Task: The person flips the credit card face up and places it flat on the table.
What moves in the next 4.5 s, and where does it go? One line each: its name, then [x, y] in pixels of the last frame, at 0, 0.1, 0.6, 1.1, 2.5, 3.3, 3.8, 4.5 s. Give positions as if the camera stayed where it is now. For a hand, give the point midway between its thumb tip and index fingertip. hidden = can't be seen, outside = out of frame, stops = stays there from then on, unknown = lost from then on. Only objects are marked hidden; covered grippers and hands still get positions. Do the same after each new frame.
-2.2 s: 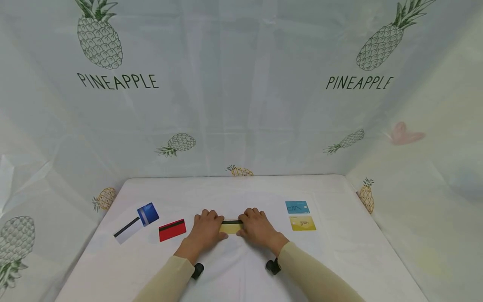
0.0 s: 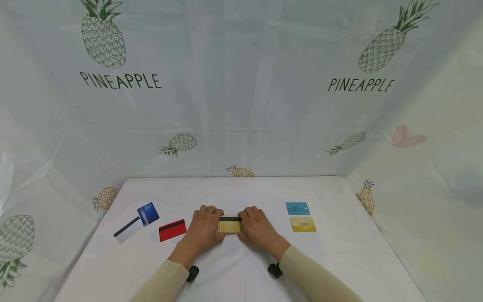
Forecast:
gold credit card: [229, 225] [230, 225] [234, 225] [236, 225] [234, 223] [242, 218] [246, 216] [248, 213]
left hand: [224, 226] [225, 227] [233, 228] [237, 229] [232, 226] [234, 222] [238, 219] [240, 219]
right hand: [239, 227] [240, 227] [238, 227] [236, 229] [243, 225] [253, 221] [257, 219] [259, 216]

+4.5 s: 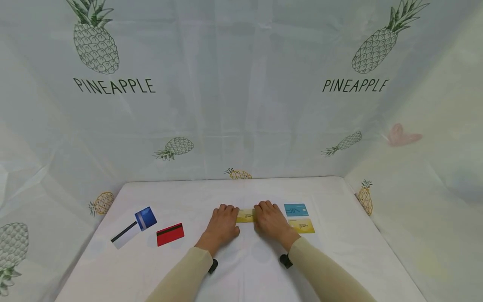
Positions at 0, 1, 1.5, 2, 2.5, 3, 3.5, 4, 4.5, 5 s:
gold credit card: [246, 216] [251, 212] [252, 210] [253, 210] [253, 210] [255, 211] [259, 210] stops
left hand: [238, 222] [251, 234] [252, 233] unknown
right hand: [257, 218] [255, 228] [256, 226] [255, 226] [255, 226] [257, 226] [260, 226] stops

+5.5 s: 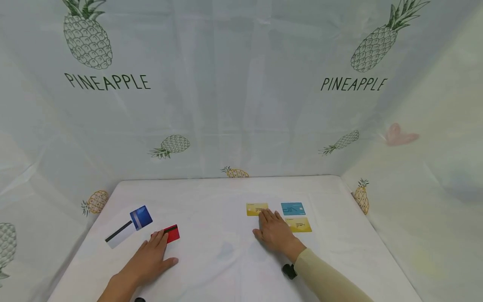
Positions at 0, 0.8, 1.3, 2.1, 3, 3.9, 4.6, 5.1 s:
red and white credit card: [165, 236] [206, 236] [213, 236] [221, 236] [231, 238] [231, 238] [232, 235] [236, 234]
left hand: [172, 253] [212, 254] [219, 254] [226, 254] [226, 240] [226, 242] [227, 238] [237, 239]

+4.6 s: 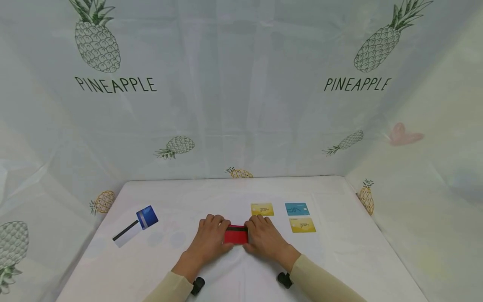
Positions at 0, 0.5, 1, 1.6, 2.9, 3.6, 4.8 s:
red and white credit card: [236, 235] [241, 233] [239, 234] [238, 235] [262, 231] [262, 229] [263, 226]
left hand: [231, 238] [242, 239] [239, 238] [236, 239] [255, 235] [259, 243] [265, 250]
right hand: [245, 240] [241, 239] [242, 240] [245, 238] [273, 236] [273, 238] [272, 241]

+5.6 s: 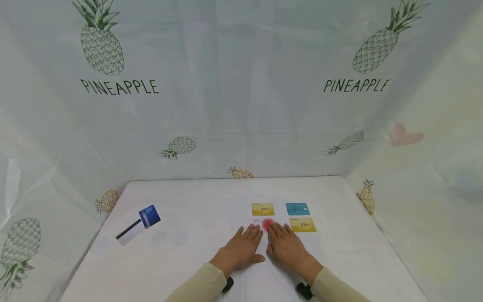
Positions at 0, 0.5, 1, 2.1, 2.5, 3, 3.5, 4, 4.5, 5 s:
dark blue credit card: [149, 216] [149, 216] [149, 216] [174, 221] [194, 229] [208, 230] [220, 233] stops
right hand: [270, 241] [271, 240] [270, 241] [270, 241] [270, 240] [268, 238] [242, 241] [233, 244] [229, 237] [228, 237]

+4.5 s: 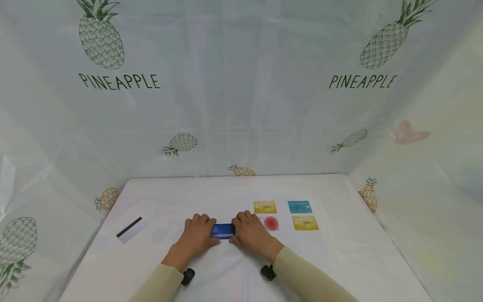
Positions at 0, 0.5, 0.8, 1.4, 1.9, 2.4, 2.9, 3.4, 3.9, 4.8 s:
left hand: [217, 234] [217, 235] [217, 235] [217, 236] [214, 232] [219, 231] [227, 232] [221, 233] [219, 231] [215, 228]

